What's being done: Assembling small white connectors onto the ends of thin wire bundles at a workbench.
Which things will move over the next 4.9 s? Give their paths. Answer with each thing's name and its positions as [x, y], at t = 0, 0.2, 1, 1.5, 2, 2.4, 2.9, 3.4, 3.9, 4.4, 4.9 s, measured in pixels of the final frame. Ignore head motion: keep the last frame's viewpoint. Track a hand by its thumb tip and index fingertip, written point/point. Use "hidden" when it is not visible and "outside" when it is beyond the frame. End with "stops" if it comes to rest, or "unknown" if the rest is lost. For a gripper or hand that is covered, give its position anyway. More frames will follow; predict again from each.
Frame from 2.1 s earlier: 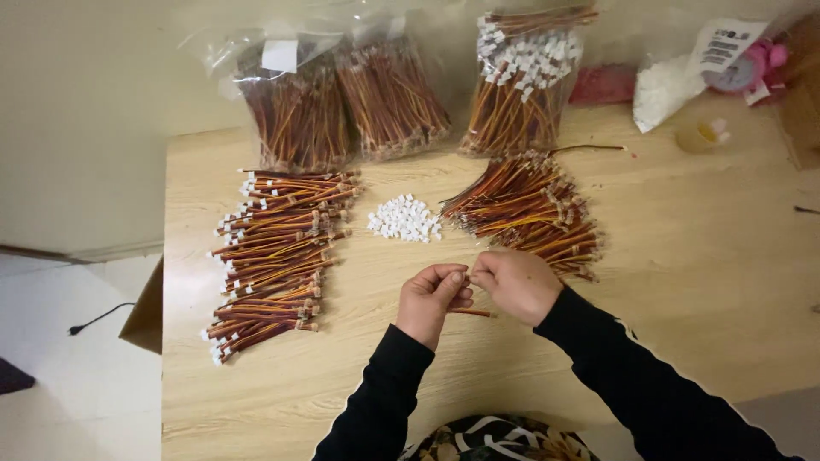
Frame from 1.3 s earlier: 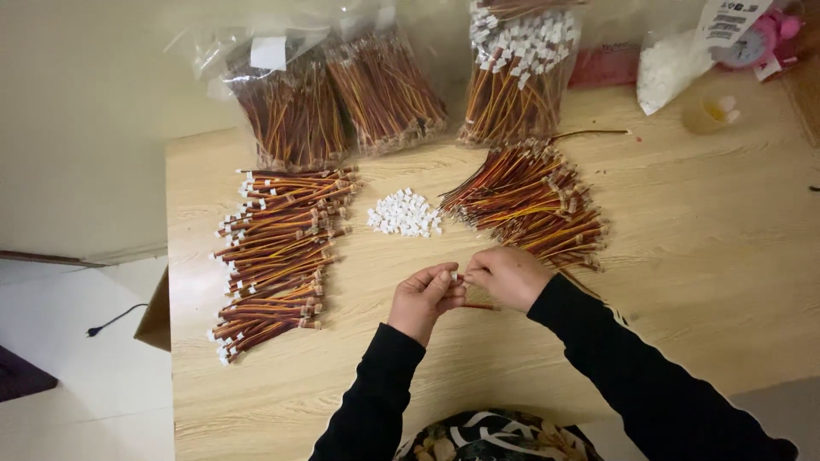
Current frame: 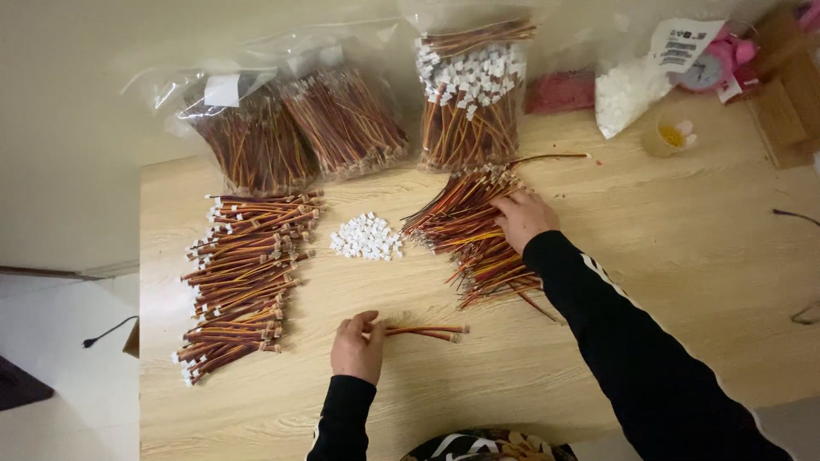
red-orange wire bundle: hidden hidden [507, 215] [483, 235] [472, 259] [473, 264] [483, 251] [455, 278] [454, 280] [457, 264] [449, 268]
left hand: [382, 323]/[376, 316] [396, 314]/[395, 306] [443, 286]/[439, 267] [485, 266]/[472, 229] [461, 271]/[464, 260] [462, 275]/[468, 273] [433, 282]/[437, 282] [443, 296]/[443, 294] [432, 288]/[426, 272] [408, 251]/[401, 255] [424, 265]/[427, 260]
right hand: [498, 217]/[494, 203] [492, 217]/[498, 211] [532, 218]/[527, 207] [491, 244]/[489, 231] [477, 256]/[472, 247] [479, 250]/[477, 255] [527, 223]/[530, 213] [455, 288]/[459, 289] [453, 282]/[455, 286] [459, 263]/[459, 273] [446, 267]/[450, 272]

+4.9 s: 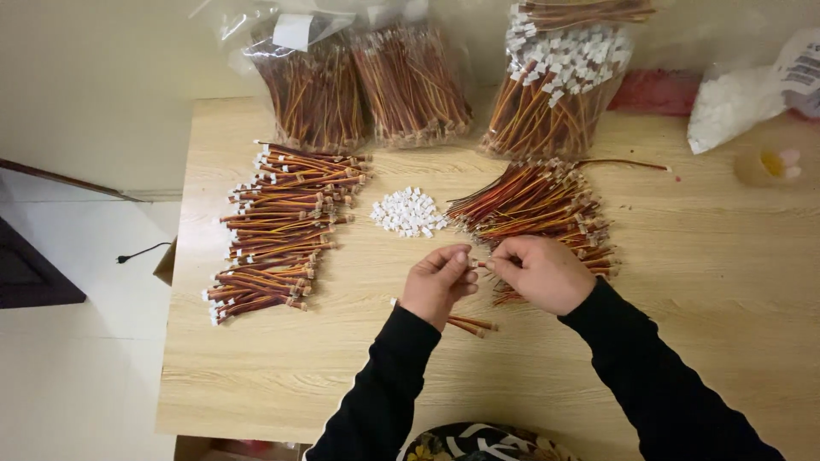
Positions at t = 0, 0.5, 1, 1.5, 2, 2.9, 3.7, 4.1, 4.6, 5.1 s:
left hand: [465, 255]/[468, 250] [461, 264]/[469, 259] stops

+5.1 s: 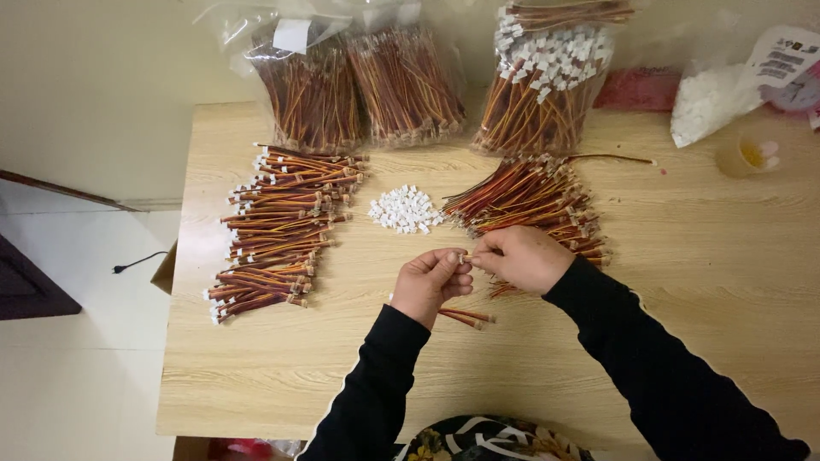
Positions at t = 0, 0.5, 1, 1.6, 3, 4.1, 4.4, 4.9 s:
red-orange wire bundle: [480, 259] [475, 262] [477, 259] [492, 265] [478, 308] [488, 318] stops
red-orange wire bundle: hidden hidden hidden hidden hidden [550, 244] [540, 260] [525, 260]
small white connector: [461, 259] [462, 260] [461, 259] hidden hidden [389, 310] stops
left hand: [455, 254]/[464, 253] [456, 257]/[462, 254] [455, 257]/[461, 254] [453, 272]/[457, 267] [439, 313]/[436, 299] [486, 266]/[486, 258] [543, 277]/[544, 253] [495, 268]/[499, 268]
right hand: [476, 257]/[482, 266] [474, 260]/[479, 265] [473, 257]/[478, 269] [465, 271]/[471, 276] [569, 291]/[575, 282] [605, 253]/[601, 241] [542, 264]/[533, 251] [554, 251]/[541, 240]

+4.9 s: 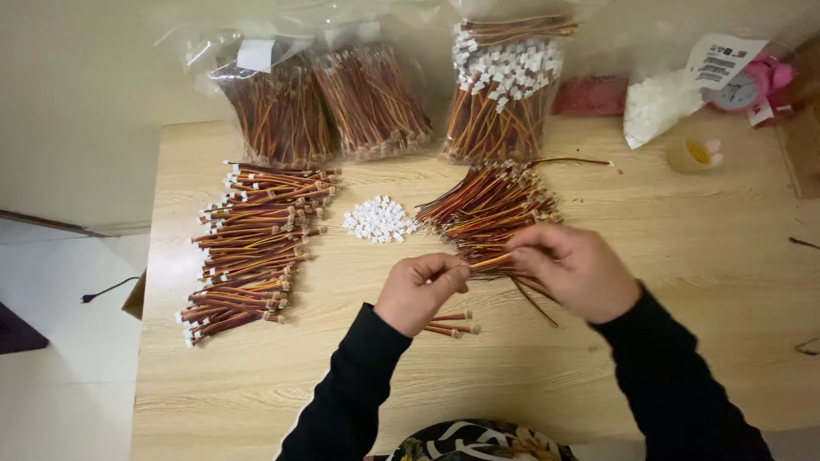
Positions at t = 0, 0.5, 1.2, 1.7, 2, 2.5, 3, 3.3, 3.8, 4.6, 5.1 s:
red-orange wire bundle: [493, 261] [498, 255] [496, 261] [496, 263] [479, 267] [477, 271] [473, 266] stops
left hand: [466, 271]/[470, 271] [445, 279]/[449, 286] [481, 270]/[489, 268] [453, 277]/[460, 279] [466, 276]/[469, 275] [462, 284]/[464, 283] [465, 270]/[462, 271] [462, 265]/[462, 270] stops
right hand: [519, 251]/[507, 241] [547, 239]/[540, 238] [509, 253]/[496, 251] [515, 244]/[514, 235] [477, 269]/[481, 268] [472, 281]/[479, 284] [475, 269]/[475, 277] [473, 267]/[473, 275] [479, 268]/[479, 278] stops

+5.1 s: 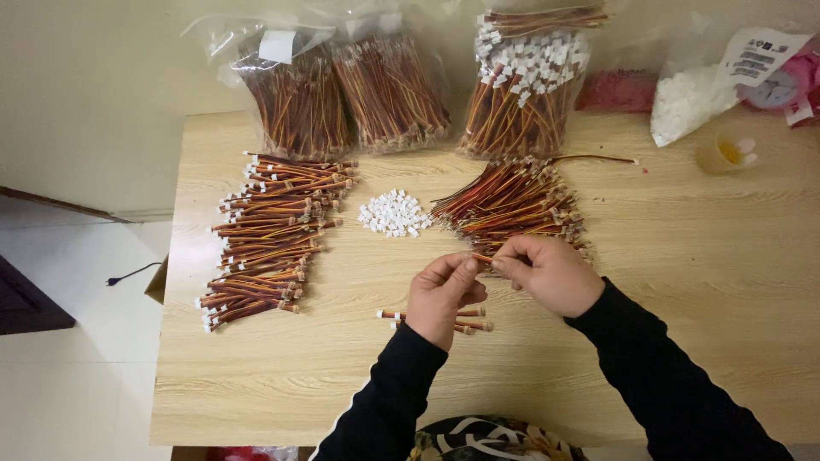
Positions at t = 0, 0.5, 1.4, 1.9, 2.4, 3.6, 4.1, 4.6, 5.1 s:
red-orange wire bundle: [493, 260] [492, 263] [486, 261] [487, 268] [487, 289] [498, 275] [496, 274] [487, 261] [475, 252]
left hand: [476, 261]/[478, 261] [473, 258]/[477, 260] [476, 259]/[472, 246] [476, 270]/[476, 267] [475, 290]/[475, 297] [415, 246]/[409, 238] [421, 242]/[415, 238] [433, 244]/[425, 243] [445, 259]/[447, 248]
right hand: [495, 262]/[496, 272] [497, 263]/[498, 274] [490, 257]/[494, 270] [493, 264]/[497, 271] [487, 291]/[496, 291] [493, 276]/[494, 279] [490, 280]/[490, 282] [486, 262]/[486, 269] [470, 252]/[474, 260]

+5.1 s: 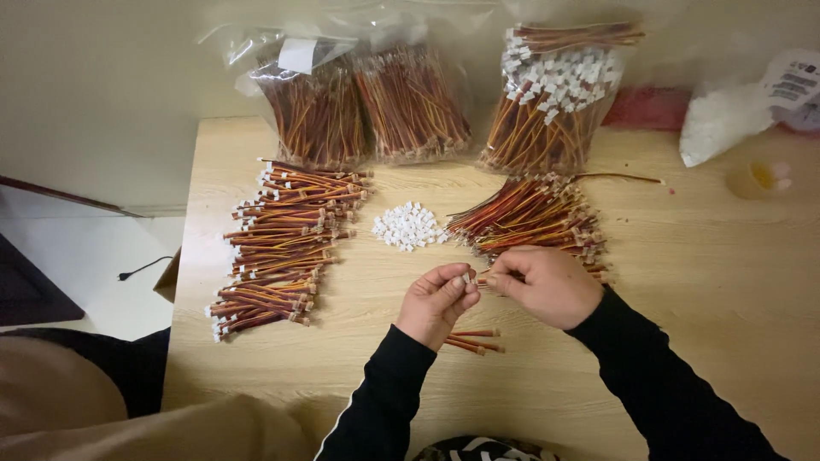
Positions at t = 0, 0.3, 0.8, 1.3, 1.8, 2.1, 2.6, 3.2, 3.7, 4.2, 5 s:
small white connector: [466, 278] [470, 280] [473, 284] [475, 287] [478, 286] [477, 285] [478, 283] [478, 281] [481, 281] stops
left hand: [462, 281]/[465, 269] [464, 283]/[468, 268] [466, 287]/[471, 275] [467, 289]/[474, 278] [470, 288]/[477, 278] [469, 285]/[474, 275] [469, 286]/[473, 275] [469, 282]/[474, 271] [474, 283]/[477, 273] [474, 284]/[478, 273] [480, 289]/[484, 275]
right hand: [492, 281]/[496, 288] [493, 283]/[499, 290] [494, 285]/[500, 292] [492, 286]/[502, 292] [498, 287]/[510, 291] [496, 283]/[508, 289] [494, 289]/[510, 295] stops

